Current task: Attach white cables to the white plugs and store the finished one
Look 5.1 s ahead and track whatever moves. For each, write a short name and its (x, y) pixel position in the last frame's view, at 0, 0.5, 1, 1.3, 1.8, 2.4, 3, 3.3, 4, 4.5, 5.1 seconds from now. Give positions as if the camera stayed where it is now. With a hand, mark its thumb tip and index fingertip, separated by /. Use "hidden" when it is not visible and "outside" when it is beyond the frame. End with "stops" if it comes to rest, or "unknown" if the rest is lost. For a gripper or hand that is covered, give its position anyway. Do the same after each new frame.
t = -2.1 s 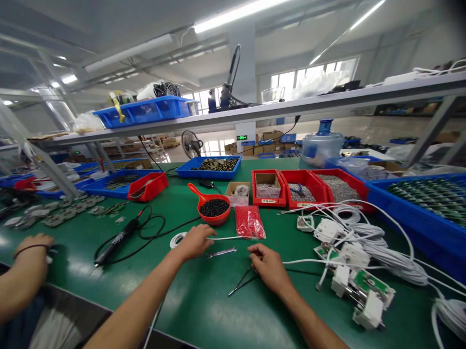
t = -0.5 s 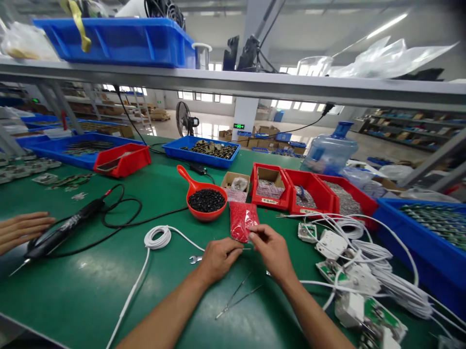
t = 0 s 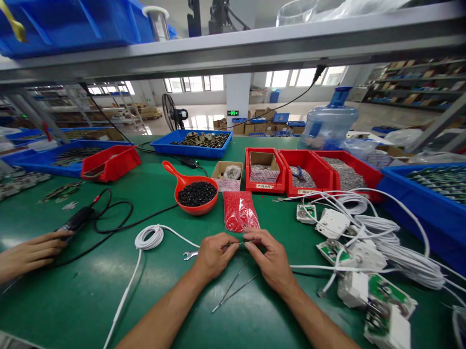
small black connector sleeve: (244, 239) (245, 239) (240, 242) (239, 242) (237, 249) (236, 251) (235, 252) (232, 254) hidden hidden hidden
left hand: (237, 245)/(239, 246) (235, 243)/(235, 245) (235, 242)/(234, 245) (236, 243)/(235, 246) (231, 253)/(237, 246) (227, 250)/(228, 251) (233, 255)/(233, 253) (230, 253)/(228, 255) (234, 253)/(238, 252) (235, 251)/(238, 250) (236, 253)/(241, 248)
right hand: (247, 242)/(243, 237) (246, 241)/(244, 237) (242, 242)/(241, 239) (242, 244)/(241, 240) (241, 251)/(237, 246) (240, 253)/(237, 250) (238, 252)/(237, 252) (236, 255)/(236, 253) (246, 230)/(245, 230) (253, 226)/(251, 227) (247, 250)/(251, 253)

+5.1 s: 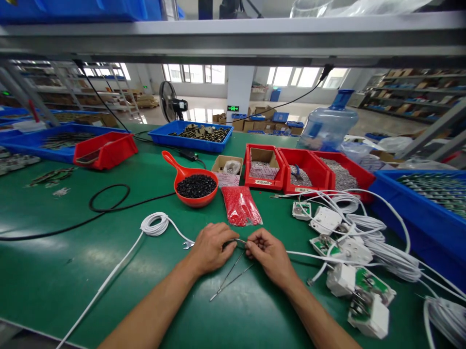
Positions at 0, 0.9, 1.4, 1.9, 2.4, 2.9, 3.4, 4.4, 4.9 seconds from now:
coiled white cable: (155, 224) (158, 222) (159, 222) (159, 223) (160, 222) (159, 222) (158, 222) (166, 225) hidden
left hand: (236, 243)/(240, 240) (239, 240)/(243, 241) (239, 239)/(240, 242) (237, 239)/(238, 241) (239, 238)/(241, 240) (237, 241)/(239, 243) (237, 241)/(238, 244) (241, 246)/(236, 257) unknown
right hand: (247, 242)/(249, 244) (246, 242)/(248, 240) (248, 245)/(245, 244) (243, 243)/(244, 241) (243, 241)/(243, 240) (243, 241)/(244, 241) (242, 242)/(242, 242) (253, 250)/(249, 247) (245, 259)/(244, 251)

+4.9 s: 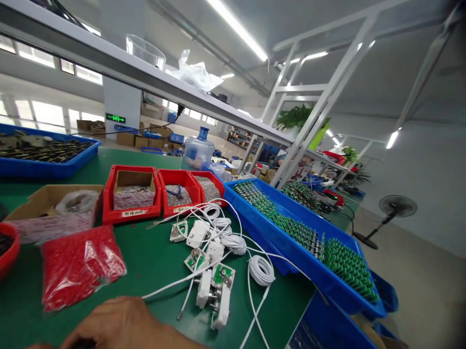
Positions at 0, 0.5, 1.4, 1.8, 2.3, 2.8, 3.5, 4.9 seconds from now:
small red plastic ring: hidden hidden hidden outside (64, 345) (73, 338) hidden outside
white plug with green circuit board: (205, 288) (205, 288) (205, 288) (205, 288) (205, 288) (205, 288) (205, 288) (145, 339)
right hand: outside (84, 328)/(82, 327) (60, 348)/outside outside outside (61, 348)/(58, 344) outside (156, 329)/(148, 344)

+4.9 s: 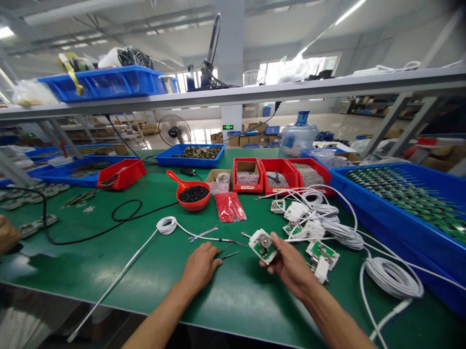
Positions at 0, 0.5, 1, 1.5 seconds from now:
white plug with green circuit board: (263, 246) (257, 254) stops
metal tweezers: (226, 253) (234, 260) (233, 261) (228, 263)
left hand: (222, 260)/(221, 257) (227, 266)/(227, 272) (226, 267)/(227, 273) (220, 269)/(223, 275)
right hand: (270, 235)/(266, 243) (252, 247)/(252, 254) (249, 256)/(247, 256) (247, 262)/(242, 249)

